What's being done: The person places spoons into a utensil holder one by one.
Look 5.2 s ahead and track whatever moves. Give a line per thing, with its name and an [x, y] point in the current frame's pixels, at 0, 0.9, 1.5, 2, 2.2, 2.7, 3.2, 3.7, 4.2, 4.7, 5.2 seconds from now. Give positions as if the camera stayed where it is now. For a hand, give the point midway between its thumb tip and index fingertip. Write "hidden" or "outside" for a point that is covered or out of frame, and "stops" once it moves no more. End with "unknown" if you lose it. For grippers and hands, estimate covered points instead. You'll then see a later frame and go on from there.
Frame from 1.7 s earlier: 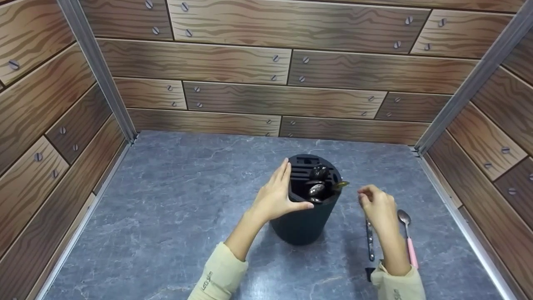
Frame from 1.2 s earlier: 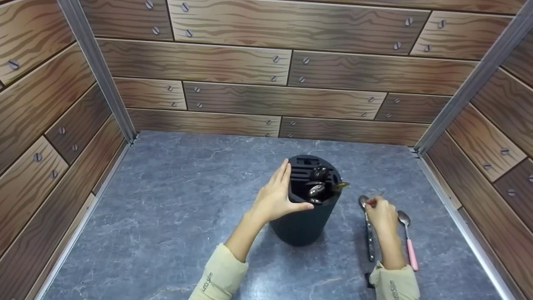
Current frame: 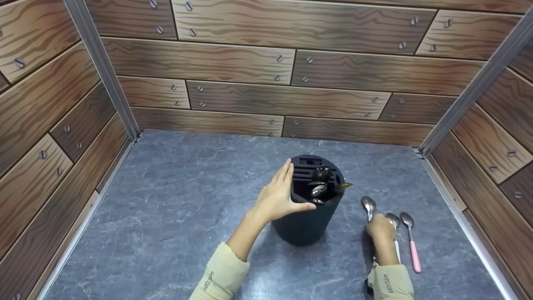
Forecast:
black-handled spoon: [372, 228] [367, 226] [364, 223] [365, 212] [367, 205] [370, 200] [378, 190] [385, 181] [383, 179] [370, 182] [331, 192]
right hand: [378, 225] [373, 229] [368, 222] [370, 213] [372, 206] [374, 202] [382, 194] [387, 187] [383, 184] [369, 184] [350, 193]

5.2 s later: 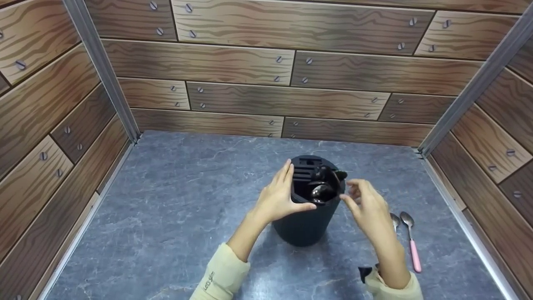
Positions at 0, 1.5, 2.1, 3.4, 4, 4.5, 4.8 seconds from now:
white-handled spoon: [396, 239] hidden [395, 240] hidden [389, 225] [388, 219] [387, 213]
right hand: [350, 193] [384, 213] [396, 228] unknown

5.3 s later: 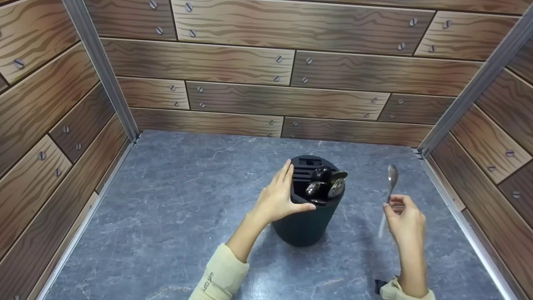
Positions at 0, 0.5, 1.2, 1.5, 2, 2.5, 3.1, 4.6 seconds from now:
white-handled spoon: [387, 203] [386, 192] [363, 182] [359, 179] [338, 179] hidden hidden hidden
right hand: [392, 203] [389, 195] [364, 189] [359, 186] [344, 189] [349, 194] [356, 196] [396, 211]

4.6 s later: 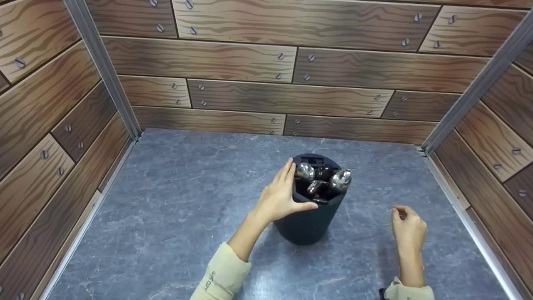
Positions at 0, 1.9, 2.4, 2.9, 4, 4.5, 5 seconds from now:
pink-handled spoon: hidden hidden [409, 220] [406, 211] [394, 196] [388, 194] [380, 192]

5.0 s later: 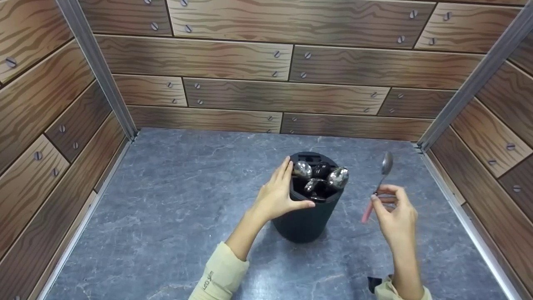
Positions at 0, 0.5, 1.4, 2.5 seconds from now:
pink-handled spoon: [377, 189] [369, 184] [358, 174] [342, 174]
right hand: [381, 195] [372, 191] [360, 182] [346, 183]

